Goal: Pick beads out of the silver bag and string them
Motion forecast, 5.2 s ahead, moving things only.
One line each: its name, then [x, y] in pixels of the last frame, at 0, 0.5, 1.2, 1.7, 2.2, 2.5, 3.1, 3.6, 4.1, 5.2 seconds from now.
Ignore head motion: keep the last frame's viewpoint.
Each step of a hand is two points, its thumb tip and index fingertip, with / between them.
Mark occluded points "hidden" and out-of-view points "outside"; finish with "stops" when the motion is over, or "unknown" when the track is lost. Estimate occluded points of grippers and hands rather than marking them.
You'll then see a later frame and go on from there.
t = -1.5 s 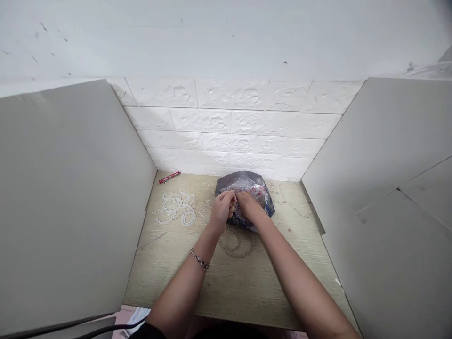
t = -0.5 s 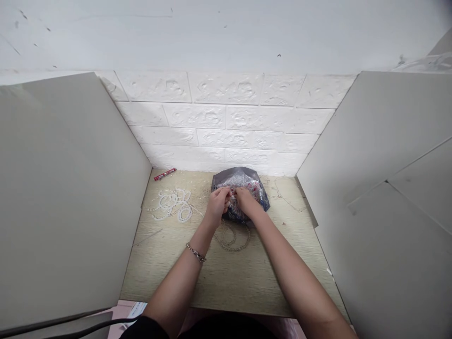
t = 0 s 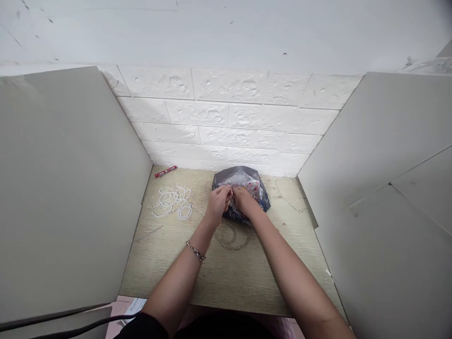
thin beading thread: [230, 190] [229, 190] [234, 187] [236, 190] [240, 194] stops
left hand: [231, 187]/[230, 195] [230, 186]/[230, 195] [236, 190]/[240, 192] [235, 194]/[239, 199] [241, 196]/[245, 197] [240, 198]/[245, 198] [239, 197]/[241, 199] stops
right hand: [236, 195]/[232, 198] [236, 196]/[231, 196] [245, 191]/[242, 191] [250, 191]/[246, 190] [248, 193]/[244, 192] [248, 193]/[243, 193] [247, 194]/[241, 194] stops

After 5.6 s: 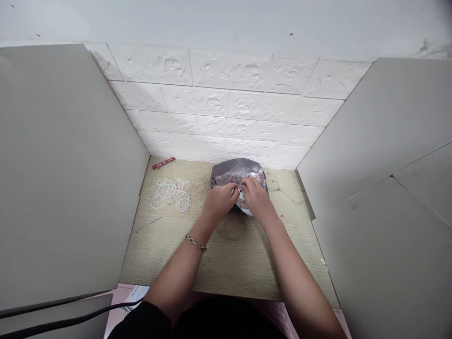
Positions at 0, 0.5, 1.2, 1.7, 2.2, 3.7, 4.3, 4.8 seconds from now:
left hand: [235, 190]/[235, 192] [237, 190]/[237, 192] [240, 184]/[244, 189] [239, 183]/[243, 189] [237, 181]/[241, 189] [236, 183]/[239, 191] stops
right hand: [245, 188]/[239, 186] [244, 188]/[238, 187] [245, 185]/[240, 186] [250, 182]/[248, 180] [252, 186]/[254, 186] [241, 184]/[241, 186] stops

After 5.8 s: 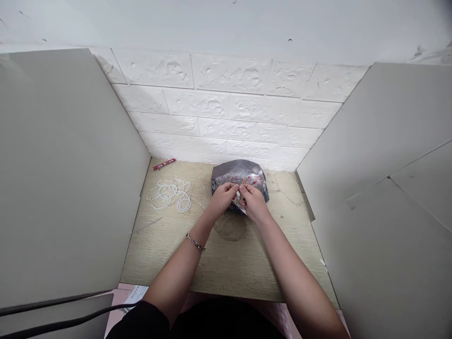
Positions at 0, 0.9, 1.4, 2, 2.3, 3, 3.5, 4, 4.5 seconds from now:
right hand: [240, 185]/[241, 189] [247, 183]/[247, 185] [250, 180]/[248, 186] [249, 180]/[247, 189] [249, 180]/[247, 186] [246, 182]/[246, 189] stops

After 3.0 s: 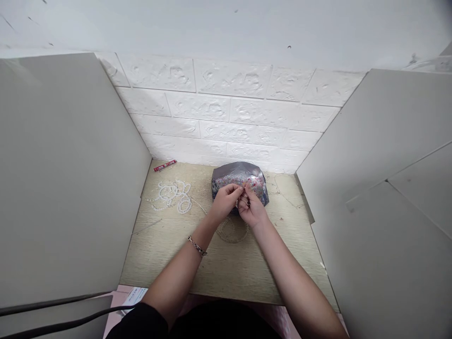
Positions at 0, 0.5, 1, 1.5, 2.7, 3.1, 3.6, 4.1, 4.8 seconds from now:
thin beading thread: [242, 188] [242, 188] [243, 188] [242, 188] [242, 188] [244, 189] [246, 195] [244, 191] [233, 183]
left hand: [245, 189]/[245, 194] [246, 189]/[245, 194] [244, 189]/[244, 194] [244, 188]/[243, 194] [243, 185]/[242, 196] [246, 187]/[245, 194] [249, 194]/[249, 199] [244, 193]/[248, 194] [235, 182]/[235, 184]
right hand: [246, 184]/[246, 191] [247, 184]/[246, 189] [248, 183]/[247, 189] [246, 185]/[245, 189] [246, 185]/[244, 190] [247, 183]/[246, 191] [253, 180]/[250, 190] [264, 181]/[244, 179] [266, 179]/[260, 175]

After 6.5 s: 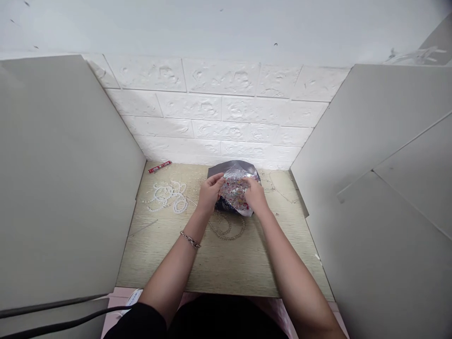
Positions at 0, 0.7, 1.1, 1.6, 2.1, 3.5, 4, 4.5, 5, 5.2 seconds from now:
right hand: [249, 190]/[240, 179] [239, 190]/[237, 191] [240, 171]/[239, 182] [239, 193]/[238, 197] [238, 197]/[237, 199] [235, 182]/[232, 184] [231, 185]/[229, 187] [230, 194]/[229, 195] stops

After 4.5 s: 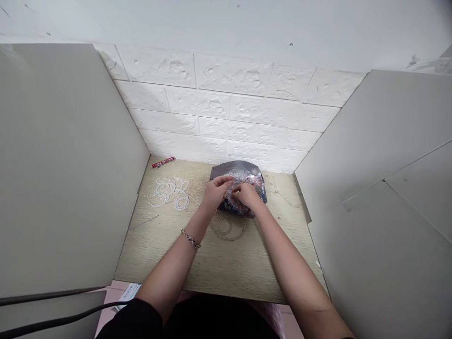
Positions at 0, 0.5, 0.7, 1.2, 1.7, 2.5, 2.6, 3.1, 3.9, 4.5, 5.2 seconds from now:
right hand: [233, 195]/[231, 195] [232, 195]/[231, 196] [232, 195]/[232, 196] [238, 181]/[238, 184] [239, 182]/[240, 183] [236, 190]/[236, 192] [238, 189]/[237, 191] [238, 190]/[238, 193] [236, 188]/[237, 190] [235, 189]/[234, 191] [245, 174]/[246, 177]

